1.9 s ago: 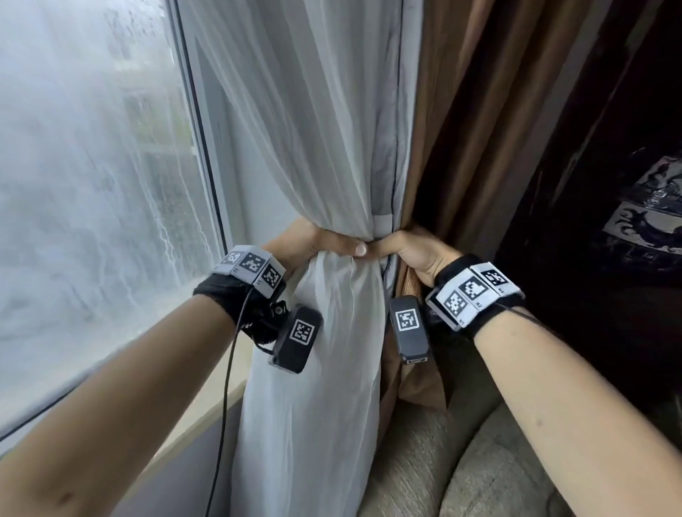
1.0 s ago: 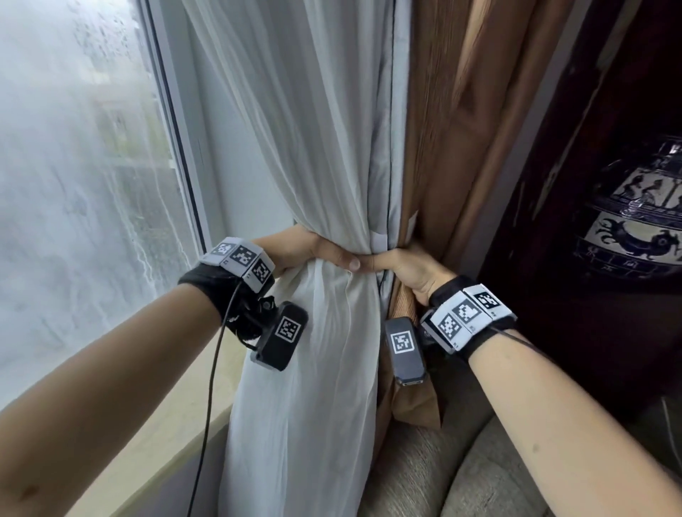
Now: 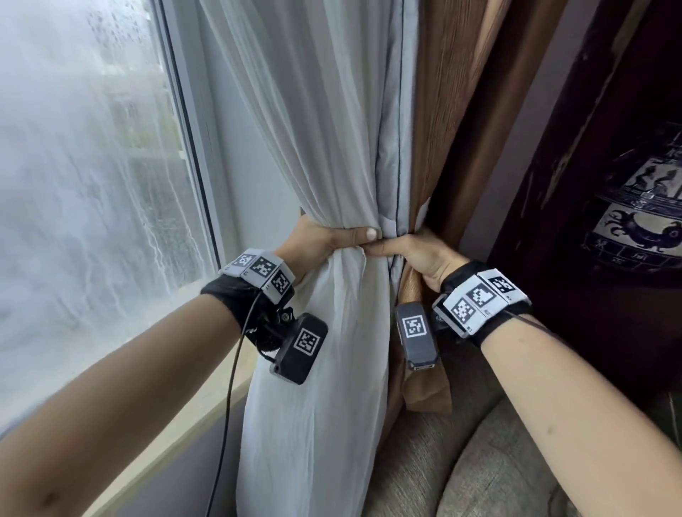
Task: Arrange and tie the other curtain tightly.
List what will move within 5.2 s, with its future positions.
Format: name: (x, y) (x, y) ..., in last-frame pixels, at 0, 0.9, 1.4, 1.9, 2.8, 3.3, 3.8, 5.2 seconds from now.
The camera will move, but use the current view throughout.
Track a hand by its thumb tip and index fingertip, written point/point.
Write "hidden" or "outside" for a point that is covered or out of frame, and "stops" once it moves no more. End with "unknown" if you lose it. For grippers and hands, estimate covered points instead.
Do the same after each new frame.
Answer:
white sheer curtain: (339, 208) (345, 225) (354, 218) (345, 214) (351, 188) (359, 181) (358, 186) (351, 182)
brown curtain: (445, 160) (439, 166) (441, 169) (441, 161) (456, 150) (458, 140) (446, 142) (434, 133)
brown velcro curtain tieback: (424, 382) (420, 389) (426, 380) (419, 379) (433, 373) (430, 356) (436, 347) (427, 351)
left hand: (383, 232)/(356, 207) (381, 296)/(368, 241) (378, 265)/(374, 228) (371, 252)/(376, 229) (397, 218)/(372, 206) (396, 215)/(397, 205) (394, 227)/(392, 220) (379, 228)/(383, 213)
right hand: (363, 252)/(362, 227) (344, 259)/(353, 240) (347, 231)/(384, 217) (354, 251)/(373, 217) (360, 233)/(488, 194) (368, 226)/(396, 213) (371, 242)/(371, 221) (366, 240)/(373, 216)

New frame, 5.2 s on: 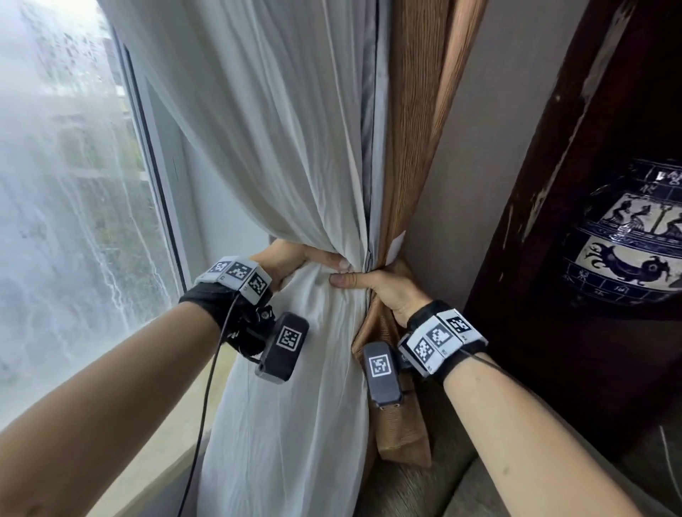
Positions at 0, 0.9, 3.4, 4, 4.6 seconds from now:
white sheer curtain: (320, 224) (316, 250) (291, 245) (297, 241) (297, 239)
brown curtain: (405, 176) (411, 193) (399, 194) (391, 199) (375, 198)
brown velcro curtain tieback: (400, 410) (403, 419) (316, 381) (313, 365) (300, 387)
left hand: (349, 272)/(355, 255) (344, 296)/(348, 287) unknown
right hand: (336, 284)/(343, 259) (332, 304)/(330, 266) (303, 308)/(295, 294) (294, 292)/(290, 282) (291, 280)/(287, 278)

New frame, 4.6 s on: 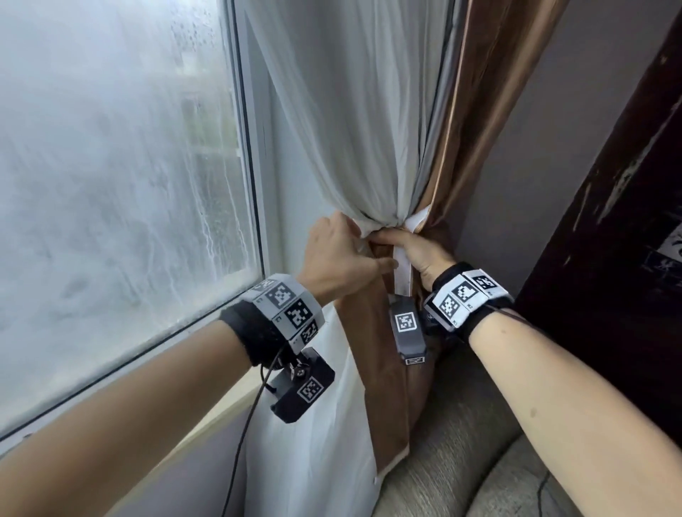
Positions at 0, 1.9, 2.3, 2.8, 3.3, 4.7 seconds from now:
white sheer curtain: (378, 197) (389, 213) (384, 214) (401, 214) (395, 208) (393, 205)
brown curtain: (458, 160) (493, 156) (488, 157) (509, 168) (489, 163) (488, 169)
brown velcro curtain tieback: (373, 330) (385, 274) (381, 270) (395, 276) (389, 271) (385, 268)
left hand: (396, 257)/(357, 230) (363, 237)/(366, 232) (357, 230)/(373, 218) (421, 258)/(421, 231) (421, 236)/(417, 219) (410, 232)/(400, 216)
right hand: (369, 236)/(365, 234) (391, 256)/(390, 225) (391, 248)/(388, 224) (404, 255)/(393, 243) (393, 242)/(399, 215) (452, 244)/(453, 233)

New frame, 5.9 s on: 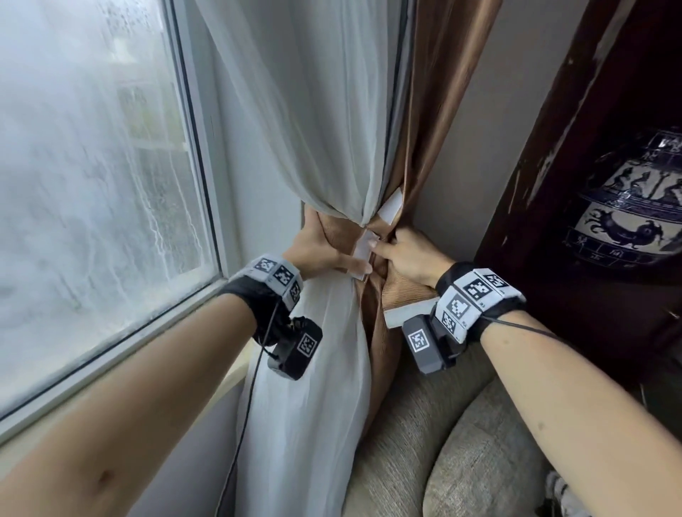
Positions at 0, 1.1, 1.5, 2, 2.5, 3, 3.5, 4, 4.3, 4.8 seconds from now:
brown curtain: (421, 160) (422, 164) (428, 163) (429, 162) (425, 159) (419, 155) (411, 154) (410, 158) (405, 156) (396, 161)
left hand: (372, 266)/(334, 211) (371, 259)/(331, 219) (377, 260)/(334, 215) (370, 258)/(334, 215) (362, 274)/(332, 218) (363, 264)/(330, 217) (365, 261)/(332, 230) (376, 233)/(359, 219) (378, 228)/(354, 210) (372, 272)/(344, 238)
right hand: (368, 239)/(372, 243) (387, 251)/(379, 249) (367, 260)/(370, 252) (366, 249)/(383, 267) (363, 238)/(386, 264) (354, 240)/(374, 260) (390, 243)/(401, 232) (391, 265)/(390, 263) (387, 269)/(384, 267) (320, 230)/(334, 242)

